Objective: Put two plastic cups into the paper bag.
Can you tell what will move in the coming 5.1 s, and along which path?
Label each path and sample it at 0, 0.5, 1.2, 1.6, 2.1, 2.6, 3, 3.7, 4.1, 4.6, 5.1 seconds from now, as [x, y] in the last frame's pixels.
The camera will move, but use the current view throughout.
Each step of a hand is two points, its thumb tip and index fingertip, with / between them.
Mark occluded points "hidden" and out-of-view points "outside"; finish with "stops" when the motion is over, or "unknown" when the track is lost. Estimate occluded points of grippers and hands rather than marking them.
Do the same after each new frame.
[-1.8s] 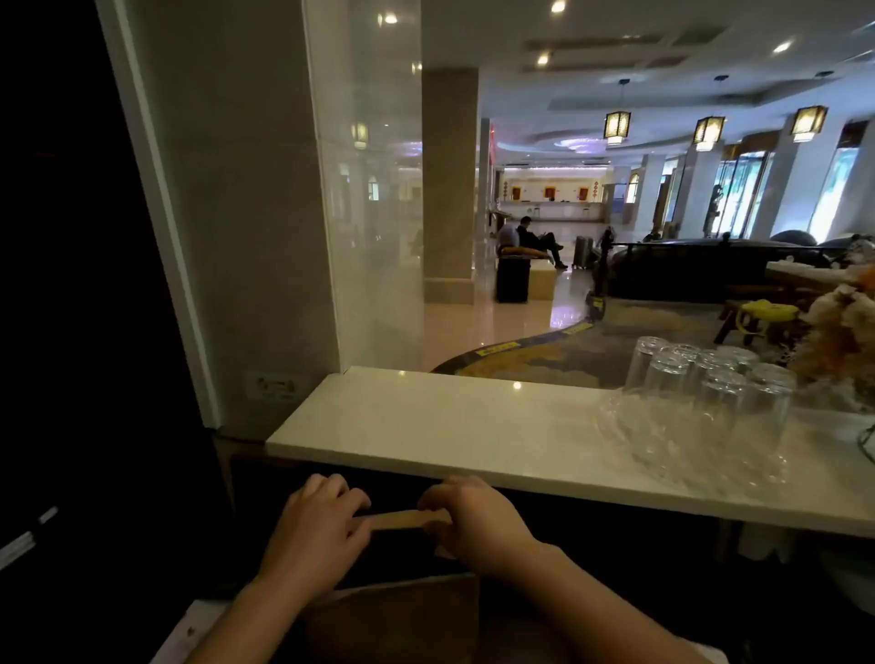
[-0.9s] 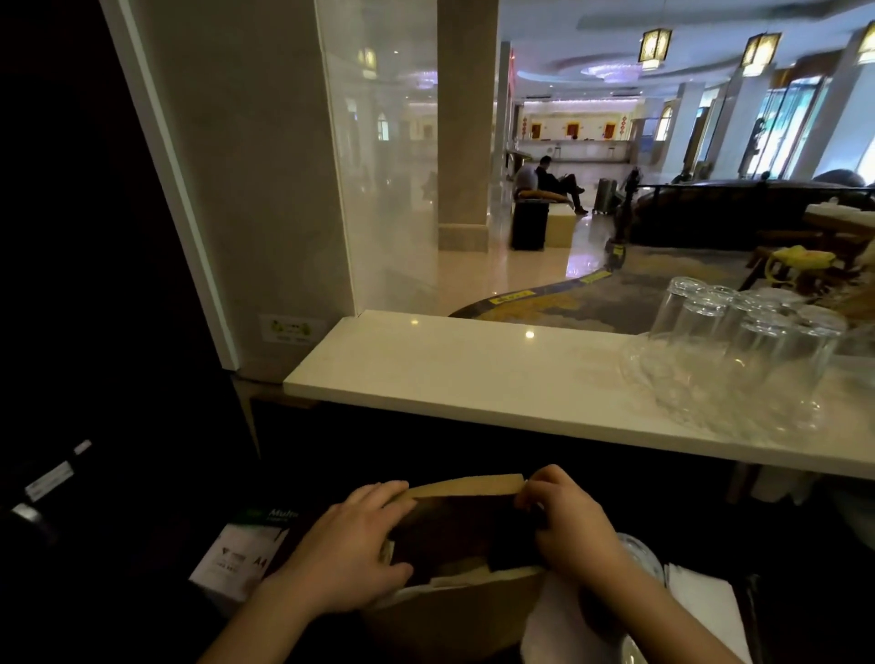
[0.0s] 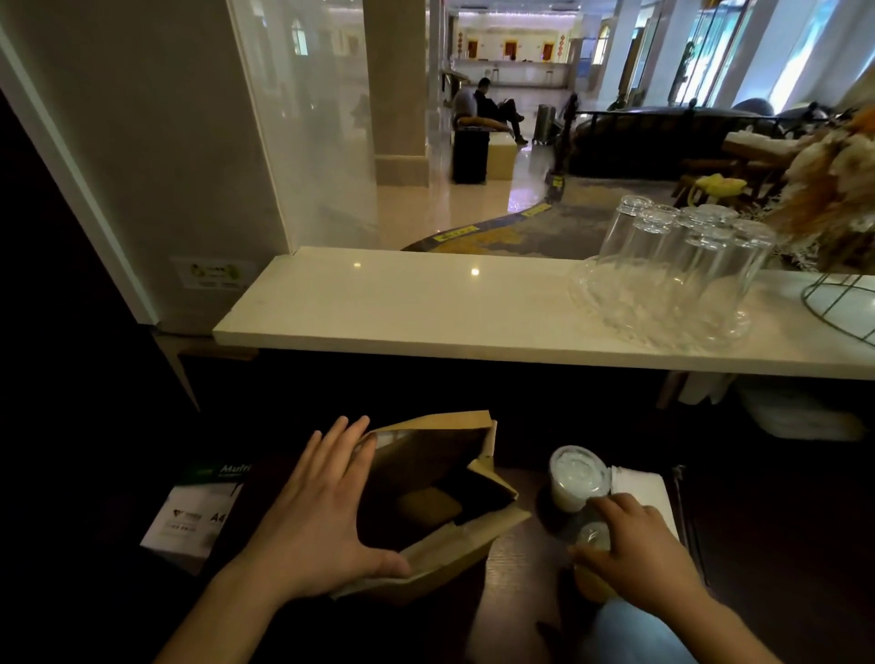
brown paper bag: [431, 507] [426, 512] [404, 544] [405, 519] [410, 521] [407, 523] [429, 513] [433, 511] [432, 511] [430, 517] [439, 516]
clear lidded plastic cup with amber contents: [596, 559] [594, 547] [374, 503] [384, 512] [392, 519] stops
whitish lidded plastic cup: [577, 478] [577, 478] [577, 478] [577, 478] [577, 478] [577, 478] [572, 479] [565, 456] [497, 405] [424, 486] [438, 501]
left hand: [411, 566]/[373, 423] [408, 576]/[368, 423] [404, 581]/[369, 425] [401, 580]/[359, 429] [398, 584]/[360, 436] [399, 574]/[360, 431] [415, 548]/[358, 427] [422, 563]/[364, 428] [425, 558]/[373, 422] [434, 559]/[379, 424] [434, 549]/[381, 422]
right hand: [564, 544]/[584, 489] [574, 576]/[590, 505] [381, 543]/[364, 440] [372, 539]/[365, 485] [373, 540]/[371, 495] [415, 470]/[407, 446] [547, 469]/[565, 420] [554, 483]/[560, 417] [486, 462]/[473, 348] [418, 523]/[407, 448] [454, 509]/[435, 464]

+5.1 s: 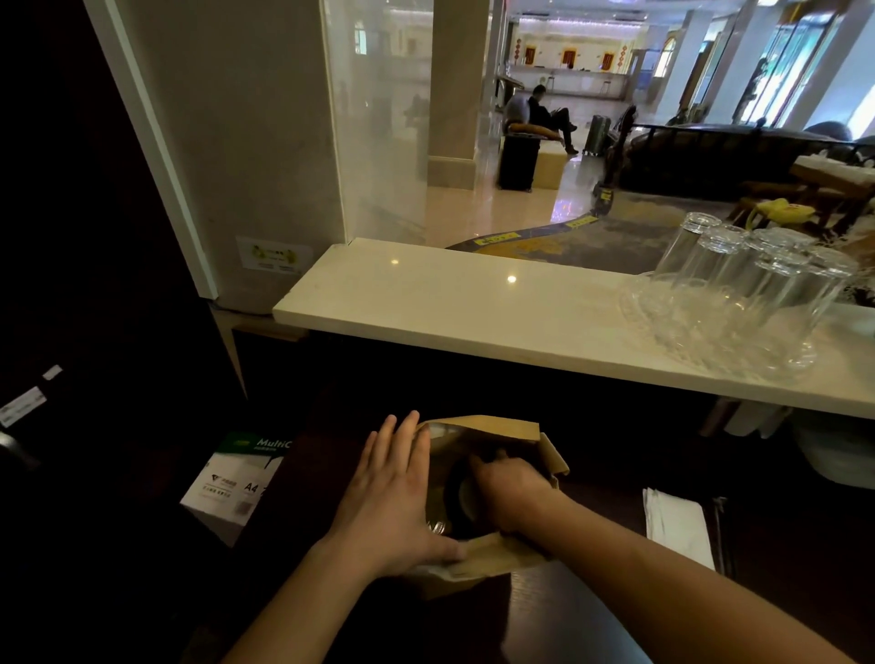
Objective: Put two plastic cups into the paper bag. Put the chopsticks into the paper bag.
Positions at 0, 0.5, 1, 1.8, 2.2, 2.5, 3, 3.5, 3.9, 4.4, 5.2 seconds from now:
brown paper bag: [479, 509] [483, 510] [480, 507] [483, 515] [494, 508] [500, 509] [496, 513] [499, 511] [501, 511] [492, 510] [468, 513]
pair of dark wrapped chopsticks: [720, 537] [720, 537] [720, 537] [720, 537] [720, 537] [720, 537] [746, 565] [755, 567] [755, 552] [731, 474] [585, 374]
left hand: [470, 541]/[429, 412] [470, 546]/[427, 415] [468, 544]/[427, 413] [492, 535]/[432, 418] [498, 527]/[439, 418] [508, 529]/[449, 428] [508, 538]/[446, 436] [509, 538]/[447, 435] [517, 537]/[448, 438] [501, 535]/[447, 431] [451, 553]/[416, 436]
right hand: [486, 507]/[471, 461] [480, 519]/[466, 460] [475, 498]/[461, 467] [527, 471]/[521, 453] [674, 528]/[675, 516] [742, 581]/[743, 586] [739, 590]/[744, 587] [729, 595]/[747, 602] [732, 584]/[745, 589] [692, 500]/[699, 499] [543, 405]/[539, 398]

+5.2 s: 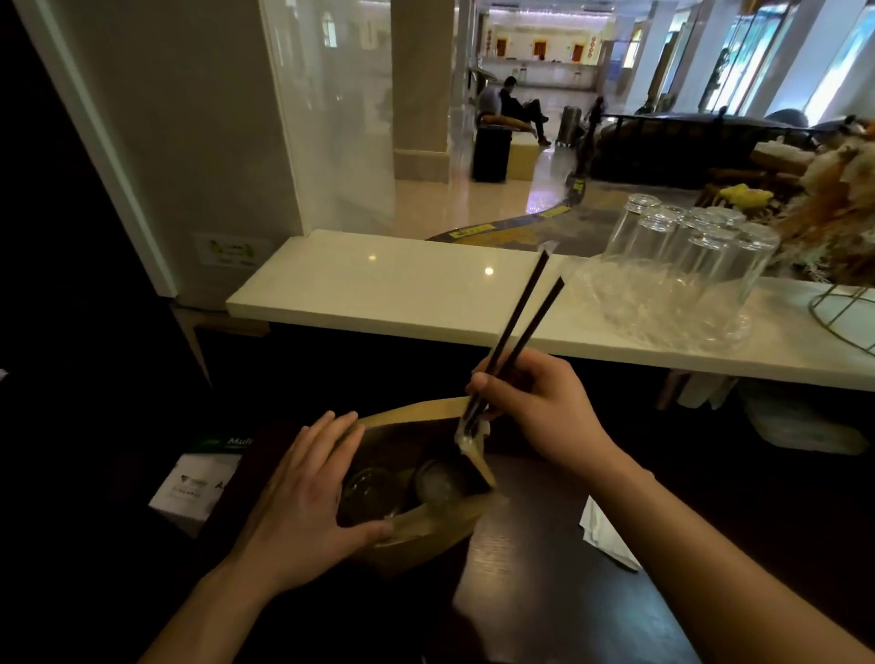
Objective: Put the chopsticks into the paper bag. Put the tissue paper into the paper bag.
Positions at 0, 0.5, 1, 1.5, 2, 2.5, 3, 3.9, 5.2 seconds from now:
pair of dark wrapped chopsticks: [510, 345] [401, 425] [388, 475] [390, 483] [399, 495] [384, 487] [411, 483] [411, 483] hidden
white folded tissue paper: [607, 533] [607, 533] [607, 533] [607, 533] [607, 533] [607, 533] [607, 533] [618, 501] [418, 474]
left hand: [396, 526]/[363, 417] [383, 537]/[356, 423] [385, 531]/[354, 420] [388, 527]/[360, 418] [391, 515]/[391, 451] [395, 533]/[380, 409] [408, 517]/[382, 404] [405, 530]/[380, 408] [385, 536]/[360, 410]
right hand: [479, 378]/[476, 372] [411, 451]/[402, 448] [443, 472]/[435, 471] [436, 474]/[419, 460] [424, 475]/[413, 461] [416, 478]/[402, 454] [566, 441]/[566, 431] [619, 513]/[631, 514] [418, 459]/[411, 444]

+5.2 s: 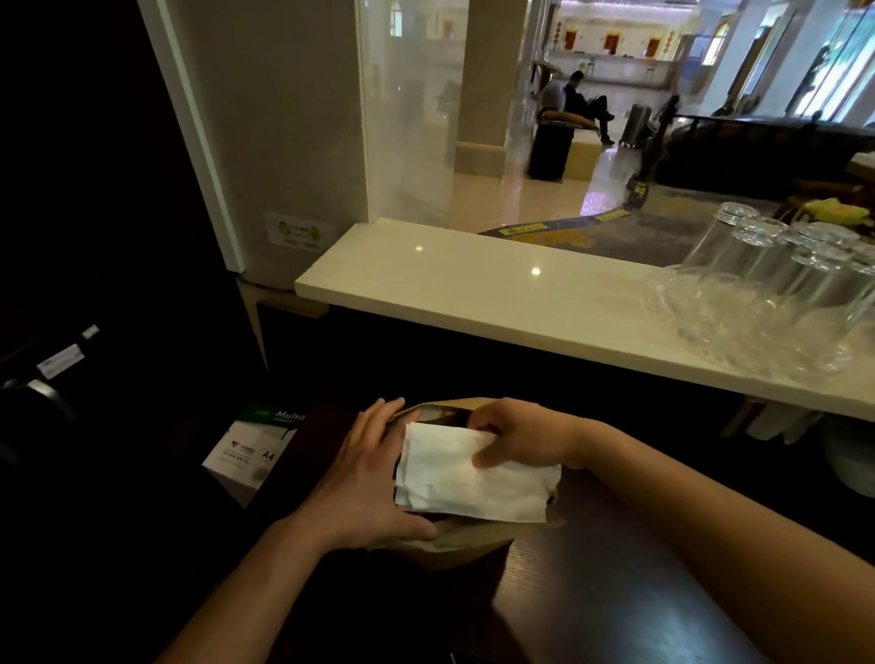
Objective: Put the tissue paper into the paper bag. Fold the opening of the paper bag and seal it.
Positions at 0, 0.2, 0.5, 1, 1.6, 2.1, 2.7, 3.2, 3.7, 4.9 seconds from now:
brown paper bag: [468, 489] [471, 488] [476, 488] [472, 490] [468, 490] [470, 489] [468, 488] [469, 486] [462, 479] [460, 473]
white folded tissue paper: [476, 474] [476, 481] [455, 495] [446, 496] [434, 501] [437, 491] [444, 489] [459, 481] [459, 481] hidden
left hand: [438, 532]/[421, 402] [439, 535]/[424, 405] [452, 541]/[431, 401] [442, 542]/[422, 400] [438, 549]/[421, 407] [440, 541]/[419, 404] [442, 528]/[418, 401] [437, 505]/[416, 409] [407, 513]/[379, 421] [393, 446]/[377, 408]
right hand: [474, 458]/[466, 441] [475, 463]/[463, 442] [453, 484]/[440, 457] [466, 474]/[453, 453] [454, 488]/[445, 463] [445, 474]/[444, 449] [464, 462]/[463, 442] [579, 537]/[574, 495] [529, 490]/[531, 465] [535, 458]/[542, 457]

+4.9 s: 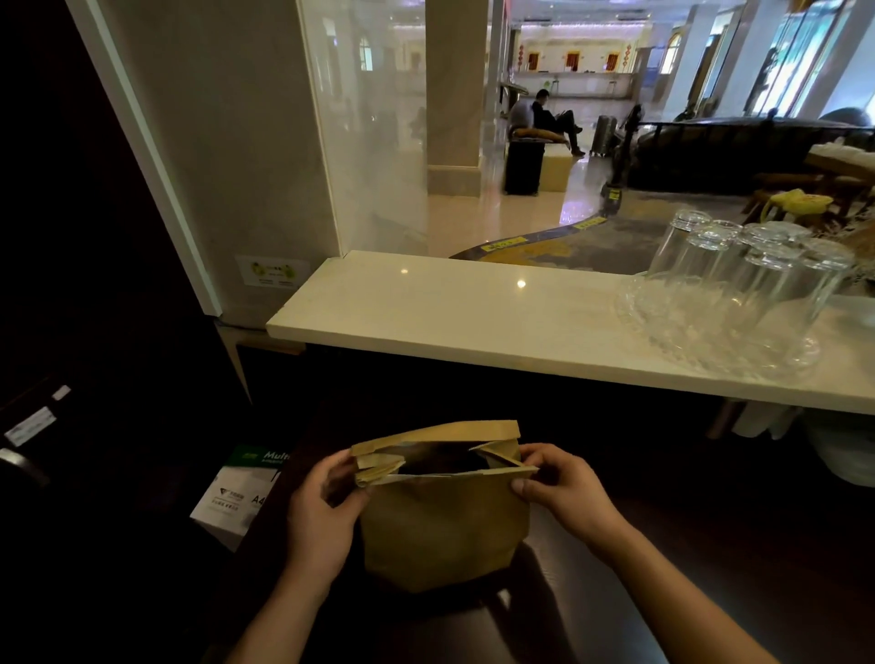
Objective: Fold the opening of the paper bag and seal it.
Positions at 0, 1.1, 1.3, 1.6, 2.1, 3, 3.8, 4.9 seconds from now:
left hand: [372, 486]/[353, 447] [383, 463]/[368, 437] [381, 468]/[366, 440] [382, 467]/[369, 440] [394, 476]/[388, 434] [431, 441]/[433, 439] [481, 432]/[478, 427] [439, 450]/[441, 442]
right hand: [517, 483]/[524, 481] [505, 450]/[505, 439] [505, 456]/[506, 422] [512, 442]/[504, 429] [512, 442]/[508, 435] [515, 441]/[506, 433] [496, 443]/[493, 438] [467, 446]/[466, 444]

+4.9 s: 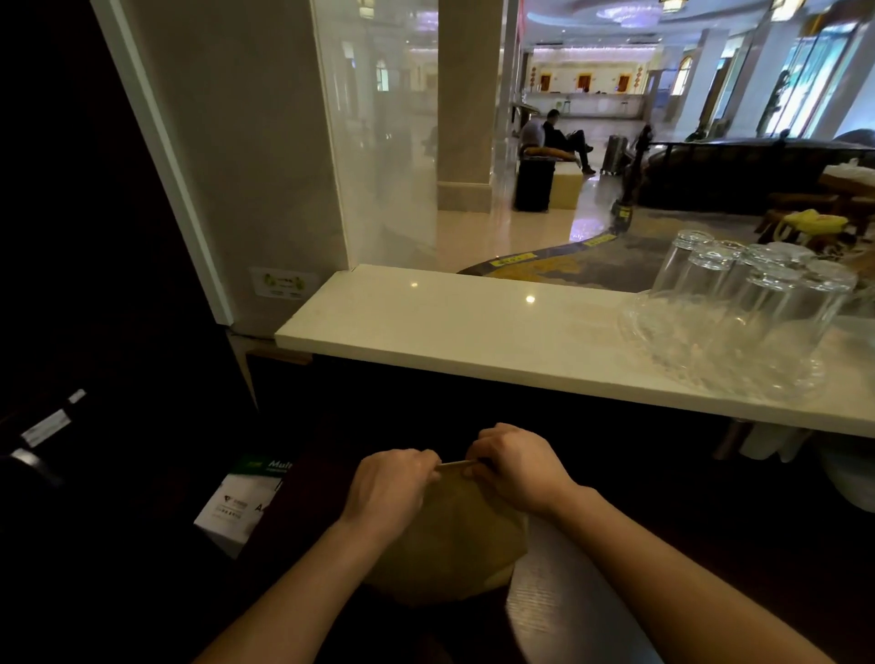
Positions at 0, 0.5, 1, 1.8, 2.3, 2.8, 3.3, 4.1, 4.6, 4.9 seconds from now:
brown paper bag: [446, 531] [438, 532] [439, 533] [443, 530] [443, 535] [440, 530] [435, 533] [459, 511] [493, 441] [517, 403]
left hand: [438, 461]/[440, 454] [393, 469]/[397, 467] [381, 479]/[386, 472] [387, 480]/[393, 468] [410, 465]/[414, 465] [374, 473]/[381, 462] [364, 516]/[381, 481] [411, 437]/[423, 424] [408, 341]/[416, 331] [430, 337]/[422, 318]
right hand: [466, 459]/[465, 457] [436, 463]/[438, 463] [381, 476]/[387, 469] [502, 460]/[505, 460] [429, 477]/[433, 460] [478, 458]/[472, 454] [465, 460]/[460, 460] [515, 450]/[500, 450] [565, 386]/[534, 370] [590, 344]/[555, 323]

